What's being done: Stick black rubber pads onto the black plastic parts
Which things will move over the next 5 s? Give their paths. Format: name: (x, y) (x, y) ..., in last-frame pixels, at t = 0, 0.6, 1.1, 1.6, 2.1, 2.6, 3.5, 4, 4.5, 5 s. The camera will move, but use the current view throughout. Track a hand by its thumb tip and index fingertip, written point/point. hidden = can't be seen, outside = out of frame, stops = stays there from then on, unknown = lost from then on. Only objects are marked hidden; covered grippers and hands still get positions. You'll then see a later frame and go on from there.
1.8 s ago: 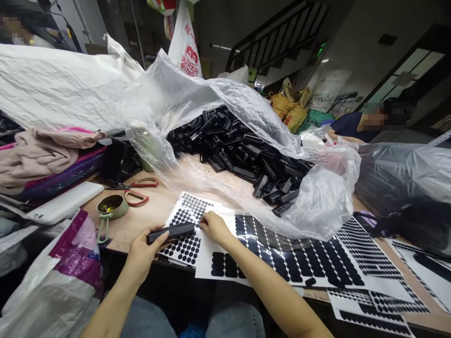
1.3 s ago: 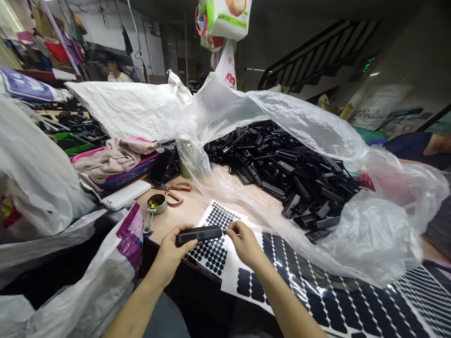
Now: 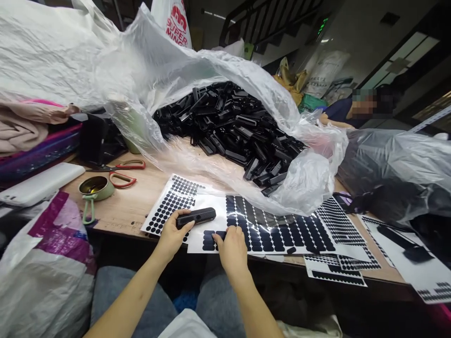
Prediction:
black oblong plastic part: (196, 218) (199, 217) (196, 216) (199, 212) (202, 228) (203, 231) (201, 232) hidden hidden hidden
left hand: (193, 221)/(189, 212) (194, 221)/(191, 214) (194, 220)/(190, 212) (195, 218)/(190, 210) (208, 235)/(202, 218) (209, 238)/(204, 221) (205, 239)/(203, 225) unknown
right hand: (217, 235)/(224, 233) (221, 236)/(224, 234) (225, 235)/(225, 235) (226, 232)/(223, 235) (210, 230)/(208, 237) (210, 232)/(207, 237) (208, 235)/(208, 240) (227, 210)/(232, 206) (271, 165)/(288, 168) (227, 183)/(216, 167)

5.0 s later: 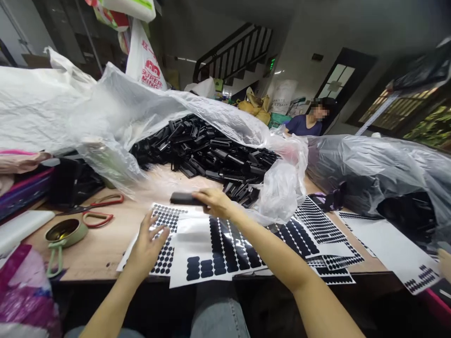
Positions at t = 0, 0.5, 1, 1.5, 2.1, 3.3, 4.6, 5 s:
black oblong plastic part: (187, 199) (150, 232) (149, 232) (149, 229) (151, 228) (175, 245) (193, 245) (193, 245)
white sheet of oval black pads: (245, 247) (242, 246) (241, 242) (254, 244) (244, 244) stops
left hand: (170, 229)/(158, 212) (147, 239)/(137, 233) (146, 239)/(136, 231) (129, 244)/(122, 234) (147, 236)/(137, 231) (171, 254)/(169, 238) (188, 251)/(186, 238) (189, 251)/(186, 238)
right hand: (206, 204)/(193, 191) (183, 289)/(177, 253) (248, 262)/(233, 249) (279, 253)/(265, 240) (192, 233)/(191, 232) (186, 227)/(186, 232) (214, 260)/(219, 256) (213, 260)/(214, 256)

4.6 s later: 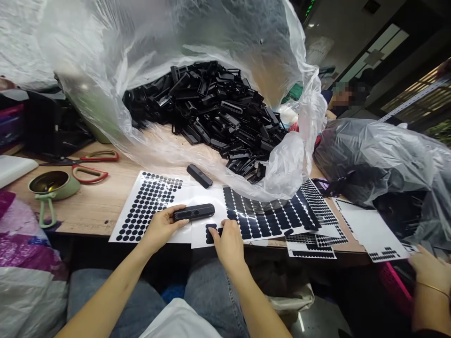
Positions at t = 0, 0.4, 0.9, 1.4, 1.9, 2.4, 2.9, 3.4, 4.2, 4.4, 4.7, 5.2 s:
black oblong plastic part: (194, 213) (194, 212) (195, 213) (189, 215) (187, 215) (187, 214) (171, 219) hidden hidden hidden hidden hidden
black oblong plastic part: (199, 176) (199, 176) (199, 176) (199, 176) (199, 176) (199, 176) (189, 185) (172, 218) (169, 222) (169, 223) (168, 222) (179, 221)
oval black rubber pad: hidden hidden (196, 228) (186, 214) (184, 215) hidden hidden hidden hidden hidden hidden hidden
left hand: (189, 219)/(186, 205) (190, 219)/(186, 205) (189, 220)/(187, 206) (189, 222)/(186, 207) (188, 222)/(186, 208) (186, 215)/(187, 206) (154, 204)/(164, 210) (167, 217)/(166, 215) (165, 215)/(167, 215) (165, 215)/(168, 215) (165, 215)/(168, 216) (170, 215)/(172, 216)
right hand: (214, 228)/(219, 225) (213, 228)/(214, 225) (206, 223)/(203, 228) (194, 213)/(193, 217) (194, 213)/(191, 217) (197, 197)/(199, 194) (198, 192)/(201, 188) (180, 189)/(180, 191) (182, 212)/(182, 217) (181, 214)/(179, 218) (182, 215)/(178, 218) (205, 221)/(210, 219)

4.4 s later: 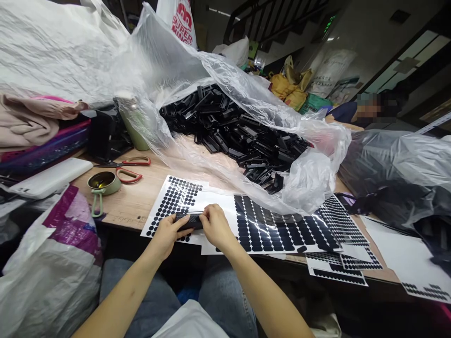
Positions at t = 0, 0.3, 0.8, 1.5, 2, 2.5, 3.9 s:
black oblong plastic part: (193, 222) (192, 221) (202, 221) (211, 223) stops
oval black rubber pad: hidden hidden hidden hidden hidden (228, 233) (222, 219)
left hand: (191, 214)/(191, 215) (191, 214)/(191, 215) (194, 214)/(196, 216) (205, 218)/(206, 218) stops
right hand: (204, 215)/(202, 218) (204, 216)/(201, 219) (224, 224)/(229, 223) (236, 241)/(237, 239) (236, 241)/(236, 239) (237, 232)/(236, 238) (230, 219)/(230, 223)

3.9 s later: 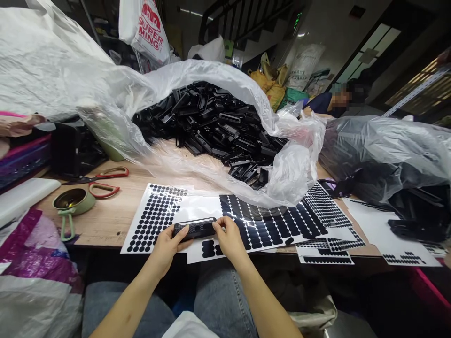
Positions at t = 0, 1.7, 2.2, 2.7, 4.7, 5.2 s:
green cup with handle: (73, 202) hidden (58, 211) (63, 212) hidden hidden

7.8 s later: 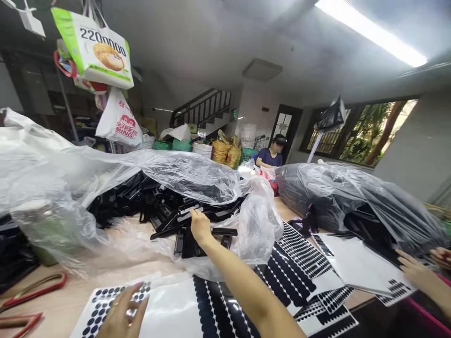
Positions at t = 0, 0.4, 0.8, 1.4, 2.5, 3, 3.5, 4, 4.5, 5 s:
right hand: (194, 219)/(188, 213) (200, 225)/(197, 219) (204, 268)/(201, 258) outside outside outside outside (184, 336)/outside (179, 336)/outside (179, 335)/outside

